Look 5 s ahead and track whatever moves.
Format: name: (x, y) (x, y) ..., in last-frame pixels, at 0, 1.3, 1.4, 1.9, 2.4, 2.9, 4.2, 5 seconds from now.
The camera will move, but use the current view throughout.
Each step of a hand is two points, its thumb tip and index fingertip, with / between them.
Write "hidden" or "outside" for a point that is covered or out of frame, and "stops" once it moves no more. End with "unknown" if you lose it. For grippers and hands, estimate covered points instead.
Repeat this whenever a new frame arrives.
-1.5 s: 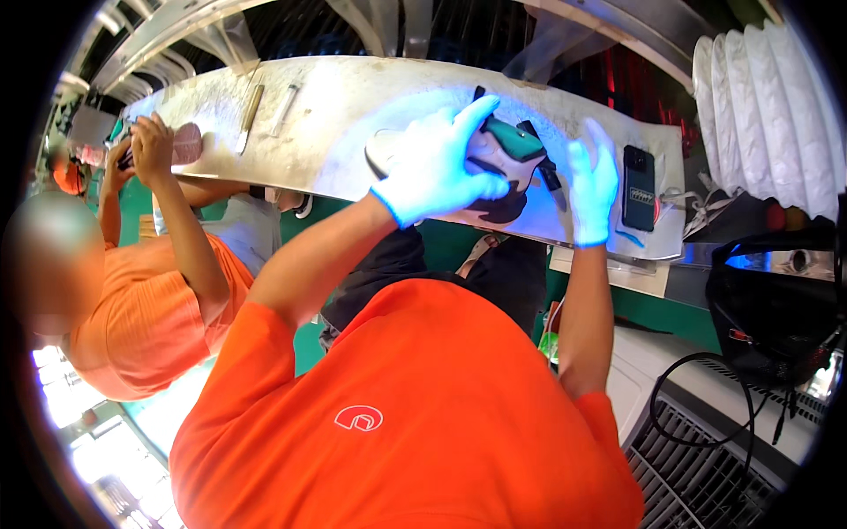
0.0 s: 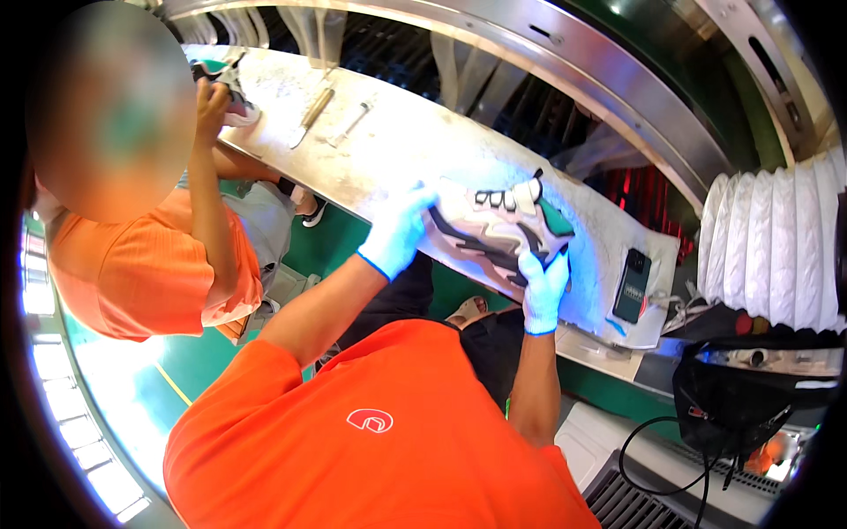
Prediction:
white, pink and black sneaker with teal last: (500, 231) (462, 245) (470, 229) (499, 206) (489, 199) (493, 203) outside hidden
black-handled knife: (561, 249) (561, 249) (561, 249) (564, 255) (528, 259) (570, 264) (571, 272) (571, 272)
left hand: (432, 190)/(441, 177) (426, 200)/(425, 197) (427, 190)/(427, 184) (467, 236)/(463, 178) (464, 224)/(463, 173) (466, 235)/(468, 185) (442, 219)/(434, 198) (547, 124)/(542, 113)
right hand: (519, 256)/(544, 224) (481, 285)/(511, 236) (496, 251)/(538, 217) (548, 252)/(558, 248) (519, 259)/(519, 257) (560, 260)/(586, 248) (674, 21)/(691, 19) (503, 273)/(512, 268)

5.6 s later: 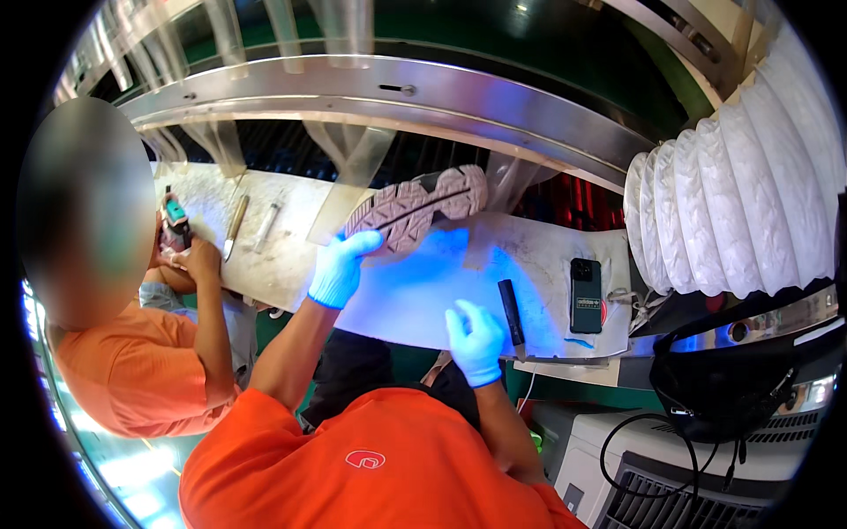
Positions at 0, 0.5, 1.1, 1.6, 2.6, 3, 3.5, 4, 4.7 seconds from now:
white, pink and black sneaker with teal last: (417, 208) (413, 312) (414, 319) (414, 317) (412, 316) (430, 295) (426, 287) (296, 340) (287, 327)
left hand: (378, 240)/(377, 224) (359, 344)/(352, 295) (342, 343)/(357, 305) (336, 338)/(351, 307) (348, 347)/(359, 302) (420, 335)/(395, 277) (419, 326)/(411, 260) (260, 331)/(293, 316) (261, 368)/(278, 321)
right hand: (454, 310)/(461, 303) (448, 308)/(443, 268) (454, 322)/(456, 274) (462, 319)/(466, 277) (454, 311)/(455, 274) (446, 299)/(443, 272) (443, 300)/(444, 277) (311, 404)/(319, 334) (332, 345)/(341, 273)

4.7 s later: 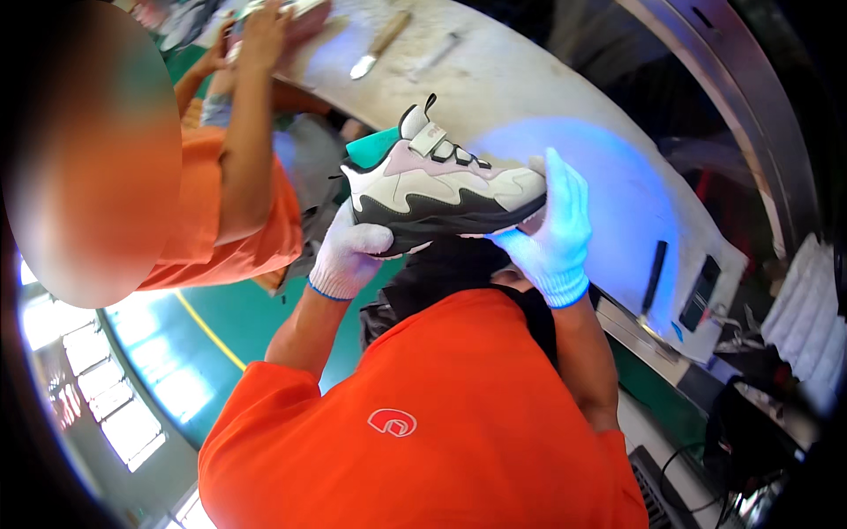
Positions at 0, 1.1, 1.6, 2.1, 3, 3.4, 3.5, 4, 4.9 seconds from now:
white, pink and black sneaker with teal last: (439, 188) (608, 279) (605, 233) (613, 275) (617, 284) (618, 283) (619, 267) (569, 199) hidden
black-handled knife: (654, 279) (654, 279) (650, 253) (680, 310) (657, 309) (690, 269) (699, 260) (677, 265) (677, 265)
left hand: (391, 236)/(418, 173) (537, 348)/(558, 264) (573, 301)/(586, 224) (573, 357)/(602, 298) (591, 365)/(602, 337) (588, 355)/(609, 303) (586, 344)/(612, 281) (529, 166)/(549, 153) (529, 208)/(527, 187)
right hand: (482, 228)/(546, 152) (593, 331)/(618, 286) (632, 248)/(662, 248) (735, 287)/(720, 271) (690, 270)/(679, 281) (725, 235)/(706, 249) (719, 233)/(704, 236) (618, 272)/(612, 234) unknown

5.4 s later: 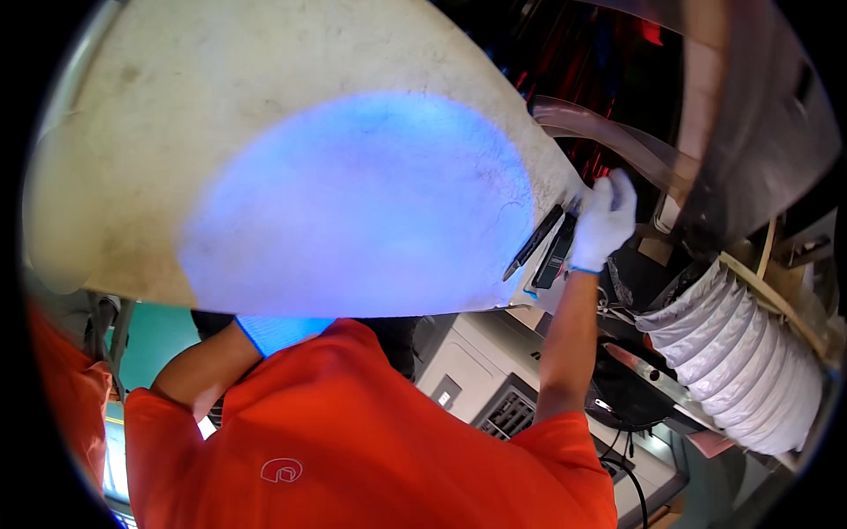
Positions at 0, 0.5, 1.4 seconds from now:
left hand: (338, 305)/(344, 285) (345, 340)/(356, 325) (324, 324)/(334, 311)
right hand: (601, 181)/(614, 172) (636, 201)/(644, 200) (619, 198)/(624, 191)

